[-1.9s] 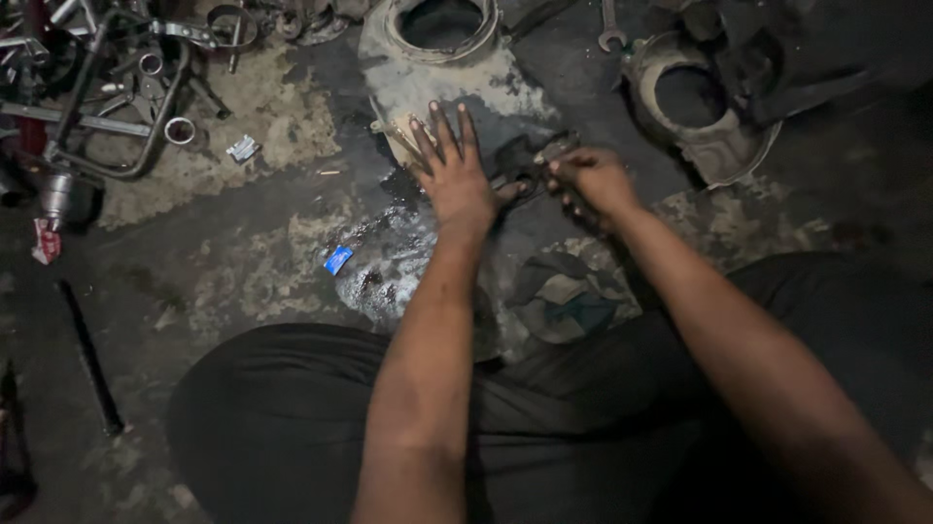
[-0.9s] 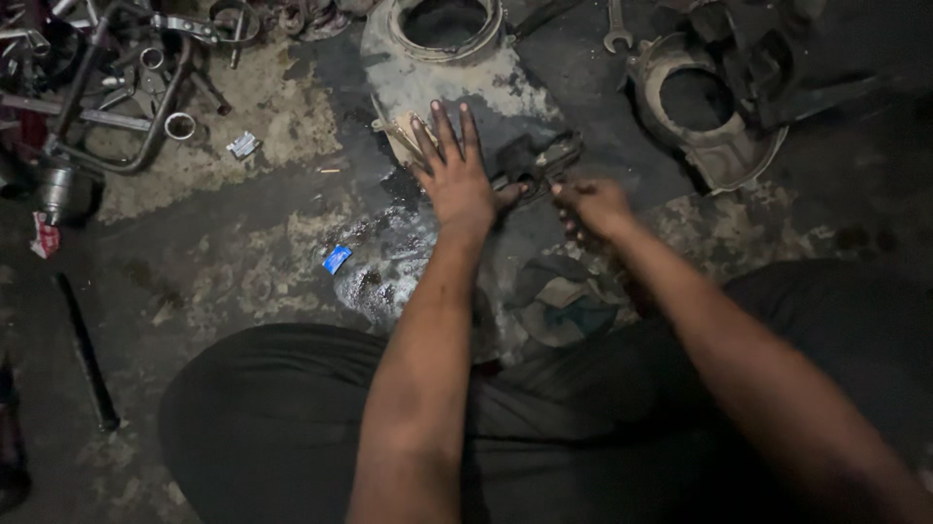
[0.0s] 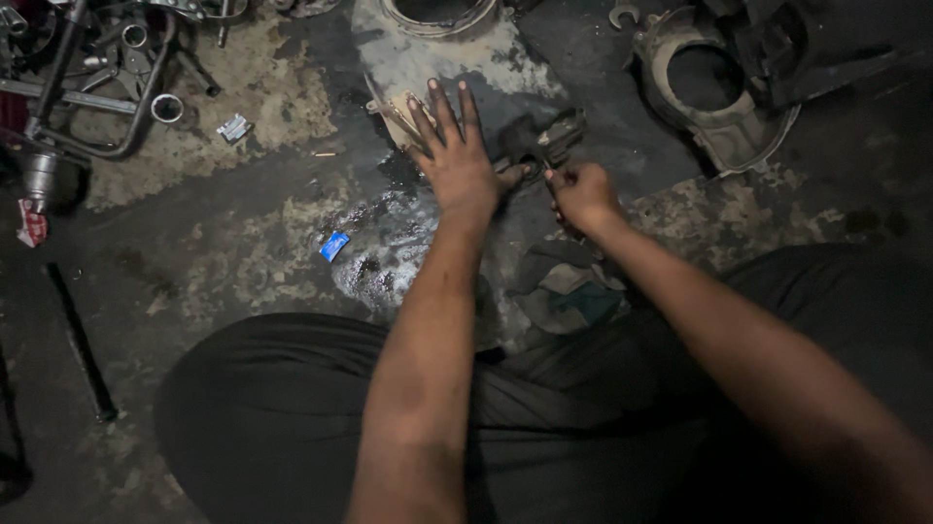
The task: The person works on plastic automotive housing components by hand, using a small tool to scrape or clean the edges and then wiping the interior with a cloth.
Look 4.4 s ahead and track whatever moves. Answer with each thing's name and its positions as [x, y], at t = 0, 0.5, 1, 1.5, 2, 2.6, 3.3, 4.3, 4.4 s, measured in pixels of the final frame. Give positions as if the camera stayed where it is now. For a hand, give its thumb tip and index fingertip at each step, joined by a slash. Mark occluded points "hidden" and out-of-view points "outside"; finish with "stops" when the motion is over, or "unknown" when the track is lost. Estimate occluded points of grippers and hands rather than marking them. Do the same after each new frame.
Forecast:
large dusty plastic fan housing: [458, 73] [467, 74] [477, 75] [482, 75] [484, 74] [469, 69] stops
small dark-handled screwdriver: [557, 183] [551, 177] [556, 170] [558, 171] [560, 169] [554, 170] [546, 173] [551, 156] [548, 155]
left hand: [528, 176]/[459, 82] [533, 171]/[463, 79] [540, 164]/[471, 75] [541, 170]/[469, 83] [542, 170]/[473, 80] [532, 168]/[468, 78] [534, 167]/[466, 82] [433, 106]/[414, 112] [427, 109]/[379, 119]
right hand: [547, 173]/[551, 187] [547, 169]/[548, 181] [559, 167]/[556, 175] [557, 172]/[553, 177] [562, 171]/[568, 168] [555, 166]/[563, 169] [542, 177]/[555, 172] [544, 159]/[562, 150] [543, 160]/[562, 151]

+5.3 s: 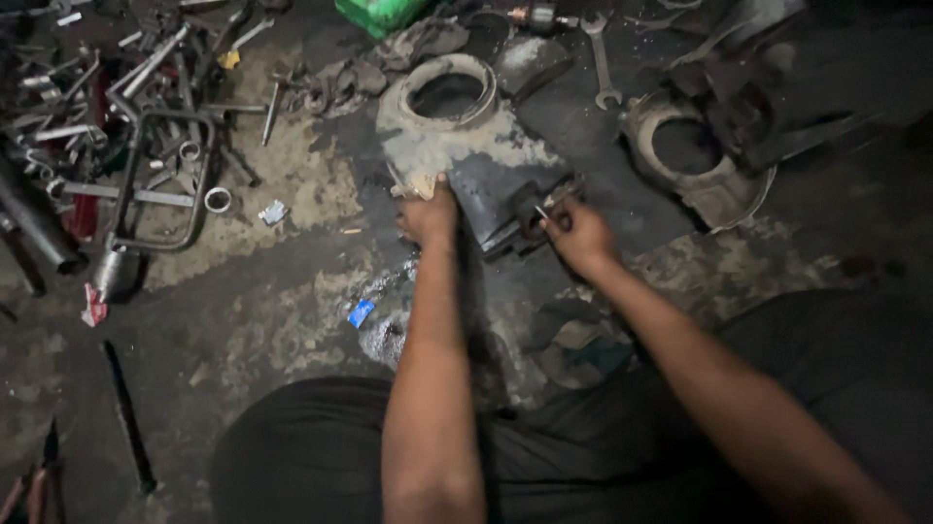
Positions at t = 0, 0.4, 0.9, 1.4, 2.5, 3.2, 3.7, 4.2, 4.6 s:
large dusty plastic fan housing: [471, 150] [478, 151] [485, 151] [479, 159] [482, 155] [482, 157] [484, 157] [487, 163] [487, 231]
small dark-handled screwdriver: [548, 218] [557, 209] [559, 208] [551, 215] [551, 211] [549, 209] [551, 207] [558, 218] [599, 226]
left hand: [446, 177]/[402, 202] [466, 174]/[402, 211] [454, 175]/[370, 170] [455, 129]/[444, 111] [432, 112]/[434, 104] [427, 110]/[430, 102] [429, 111]/[429, 106] [451, 150]/[446, 126] [488, 212]/[453, 215]
right hand: [542, 223]/[556, 215] [552, 212]/[562, 207] [557, 212]/[566, 201] [549, 217]/[554, 212] [548, 211]/[554, 211] [546, 211]/[555, 211] [548, 209]/[555, 207] [553, 217]/[563, 205] [596, 235]/[609, 232]

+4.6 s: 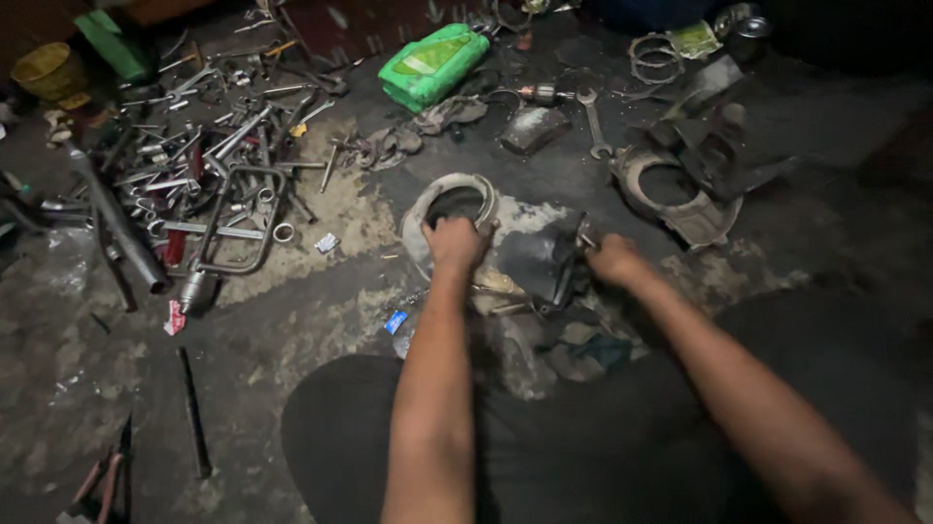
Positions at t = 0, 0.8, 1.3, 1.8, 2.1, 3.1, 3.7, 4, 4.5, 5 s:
large dusty plastic fan housing: [493, 245] [461, 197] [473, 125] [418, 210] [384, 215] [377, 219] [451, 183] [454, 185] [458, 184] [471, 183]
small dark-handled screwdriver: [590, 245] [651, 204] [644, 206] [540, 271] [546, 275] [596, 218] [579, 226] [576, 233] [520, 270] [517, 278]
left hand: [494, 227]/[464, 232] [486, 178]/[469, 190] [424, 136]/[434, 162] [408, 214]/[420, 210] [442, 263]/[428, 268] [335, 270]/[319, 279] [429, 209]/[405, 228] [451, 209]/[440, 238] [437, 202]/[424, 232] [447, 252]/[435, 246]
right hand: [588, 252]/[599, 250] [641, 206]/[654, 204] [636, 207]/[647, 206] [525, 279]/[509, 248] [540, 281]/[546, 265] [584, 225]/[602, 193] [568, 233]/[580, 218] [573, 236]/[574, 224] [517, 274]/[508, 239] [517, 286]/[495, 256]

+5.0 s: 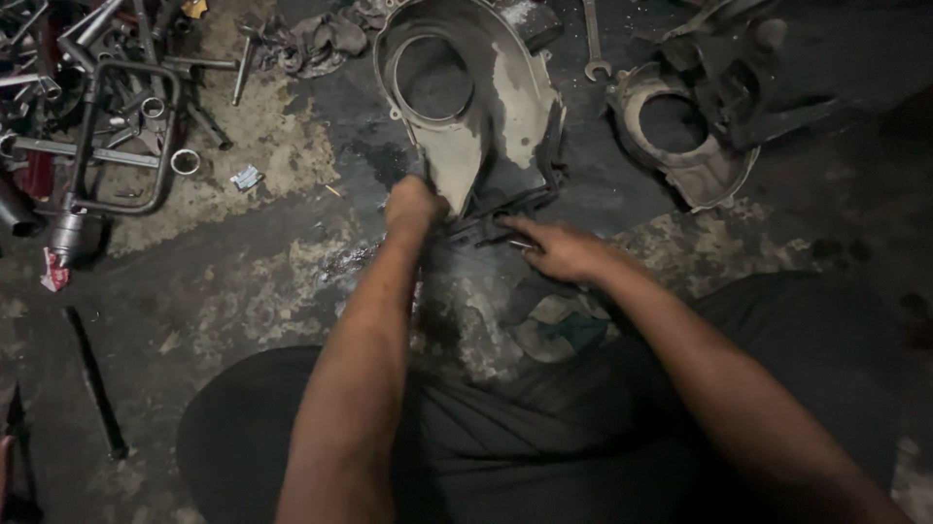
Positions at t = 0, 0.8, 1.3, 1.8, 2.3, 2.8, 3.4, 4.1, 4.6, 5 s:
large dusty plastic fan housing: [471, 116] [471, 119] [474, 119] [474, 123] [473, 124] [474, 125] [477, 125] [490, 114] [480, 132] [457, 151]
small dark-handled screwdriver: [528, 247] [545, 243] [508, 217] [511, 220] [502, 222] [625, 141] [618, 166] [605, 185] [583, 224] [653, 163]
left hand: [440, 206]/[424, 196] [447, 204]/[430, 192] [450, 203]/[432, 192] [450, 203]/[433, 187] [451, 205]/[431, 190] [450, 205]/[432, 193] [450, 201]/[432, 192] [445, 181]/[442, 183] [443, 190]/[444, 199] [447, 207]/[449, 215]
right hand: [527, 258]/[501, 219] [526, 232]/[505, 213] [495, 229]/[505, 217] [504, 226]/[503, 213] [506, 233]/[499, 211] [611, 142]/[620, 143] [608, 186]/[620, 167] [574, 204]/[581, 205] [558, 197]/[560, 204] [652, 135]/[655, 145]

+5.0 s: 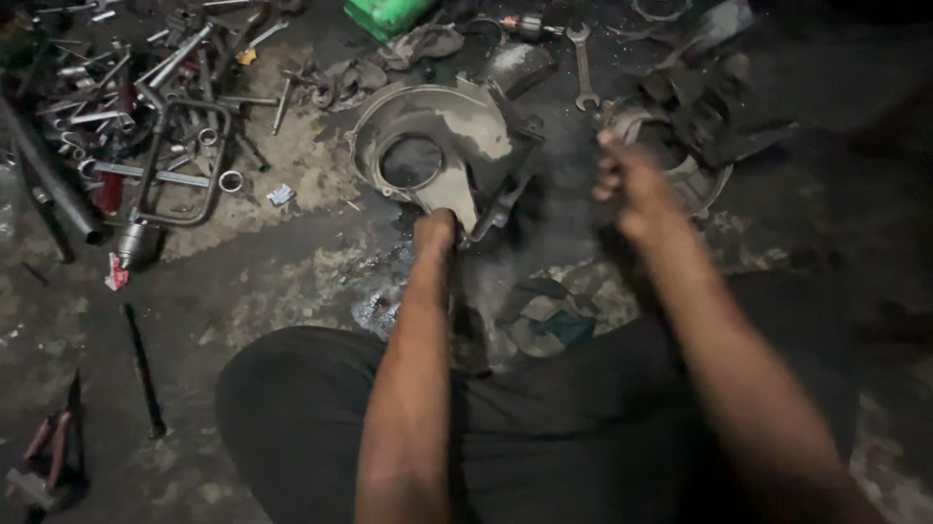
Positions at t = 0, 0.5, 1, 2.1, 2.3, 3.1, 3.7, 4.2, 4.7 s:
large dusty plastic fan housing: [448, 154] [437, 157] [421, 139] [421, 139] [421, 139] [421, 139] [421, 139] [421, 139] [433, 138]
small dark-handled screwdriver: [612, 163] [605, 194] [604, 175] [573, 184] [559, 211] [592, 183] [579, 270] [613, 182] [588, 199]
dirty dark green and grey cloth: [548, 316] [548, 316] [563, 314] [519, 211] [517, 203] [474, 177] [499, 190] [561, 286] [540, 271]
left hand: [449, 214]/[451, 222] [454, 188]/[409, 201] [560, 280]/[559, 282] [499, 181]/[507, 152] [499, 178]/[504, 152] [441, 158]/[451, 142] [465, 165]/[480, 158] [588, 247]/[589, 253] [443, 177]/[407, 197]
right hand: [609, 139]/[613, 148] [588, 168]/[583, 183] [630, 124]/[561, 159] [567, 196]/[565, 134] [543, 223]/[526, 159] [596, 177]/[547, 159] [546, 267]/[524, 273] [605, 193]/[612, 168] [576, 209]/[590, 180]

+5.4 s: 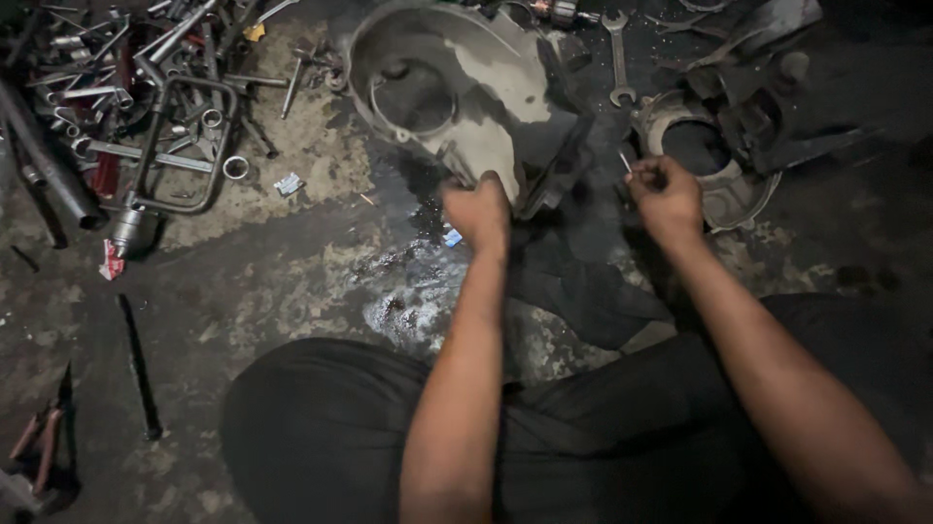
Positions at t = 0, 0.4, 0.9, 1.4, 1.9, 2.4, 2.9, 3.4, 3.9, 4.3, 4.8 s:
large dusty plastic fan housing: [469, 105] [501, 117] [504, 126] [497, 140] [504, 136] [520, 136] [528, 137] [528, 135] [524, 136] [524, 137] [522, 147]
small dark-handled screwdriver: [633, 170] [576, 214] [567, 222] [568, 220] [607, 177] [639, 186] [622, 194] [614, 197] [623, 193] [623, 189] [601, 184]
left hand: [486, 173]/[461, 174] [509, 190]/[477, 191] [519, 193]/[462, 187] [517, 195]/[469, 193] [571, 180]/[553, 198] [564, 200]/[547, 184] [573, 184]/[548, 186] [570, 182]/[546, 185] [572, 182]/[548, 190] stops
right hand: [630, 180]/[638, 170] [582, 222]/[581, 212] [568, 226]/[584, 206] [569, 226]/[595, 198] [606, 193]/[621, 169] [629, 191]/[647, 171] [621, 202]/[636, 184] [611, 201]/[620, 183] [637, 213]/[633, 190] [628, 200]/[625, 182] [616, 196]/[607, 179]

